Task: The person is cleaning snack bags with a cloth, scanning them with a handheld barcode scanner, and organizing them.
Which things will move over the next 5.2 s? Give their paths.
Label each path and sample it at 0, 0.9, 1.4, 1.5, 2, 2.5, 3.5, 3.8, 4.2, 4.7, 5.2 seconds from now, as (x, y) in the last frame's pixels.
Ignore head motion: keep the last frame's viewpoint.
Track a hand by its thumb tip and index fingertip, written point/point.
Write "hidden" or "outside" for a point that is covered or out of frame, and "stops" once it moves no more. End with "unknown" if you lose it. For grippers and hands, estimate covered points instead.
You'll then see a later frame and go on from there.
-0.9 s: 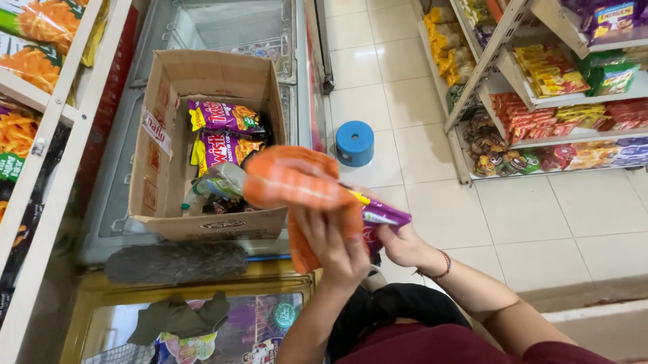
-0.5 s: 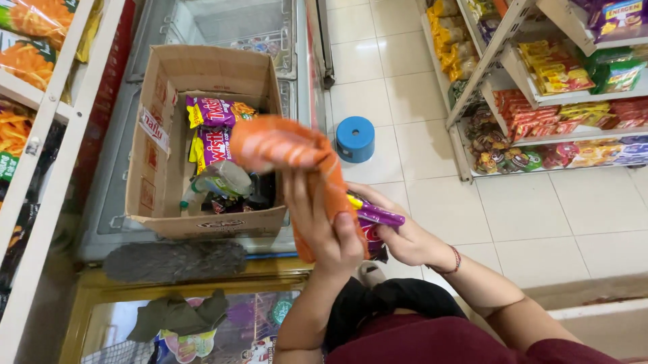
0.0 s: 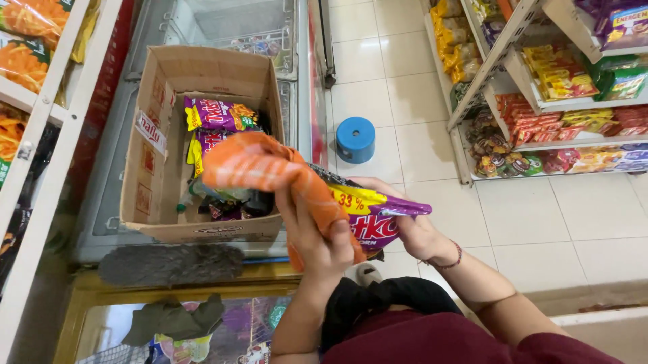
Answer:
orange checked cloth: (283, 182) (220, 328) (197, 343) stops
purple Twistko snack bag: (367, 214) (296, 182) (275, 237) (271, 246) (202, 293) (273, 212) (308, 84) (297, 94) (301, 100) (296, 104) (286, 105)
black handheld barcode scanner: (258, 202) (258, 202) hidden hidden hidden hidden (241, 199) (279, 221) (246, 208) (290, 243) (247, 191)
left hand: (350, 224)/(310, 181) (256, 290)/(202, 301) (331, 291)/(328, 287) (326, 296)/(325, 293) (241, 358)/(214, 358) (208, 319)/(217, 295) (250, 220)/(229, 213) (280, 252)/(260, 226) (267, 243)/(261, 228) (296, 283)/(288, 259) (256, 213)/(227, 205)
right hand: (403, 215)/(354, 181) (341, 144)/(300, 148) (298, 184)/(276, 198) (289, 186)/(268, 203) (260, 296)/(234, 259) (288, 243)/(279, 219) (311, 94)/(303, 91) (301, 95)/(291, 99) (305, 99)/(296, 100) (303, 100)/(296, 100) (289, 109)/(291, 98)

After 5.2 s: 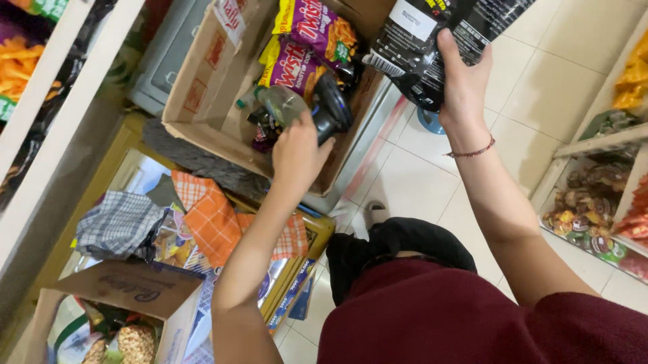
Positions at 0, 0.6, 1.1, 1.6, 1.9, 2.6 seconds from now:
purple Twistko snack bag: (440, 30) (264, 115) (3, 302) outside outside outside
black handheld barcode scanner: (328, 109) (325, 94) (323, 82) stops
left hand: (332, 141)/(307, 117) (302, 187)/(207, 165) (33, 346)/outside outside outside (17, 255)/outside
right hand: (445, 37)/(450, 24) (346, 182)/(311, 155) (46, 294)/(39, 276) outside outside (10, 212)/outside

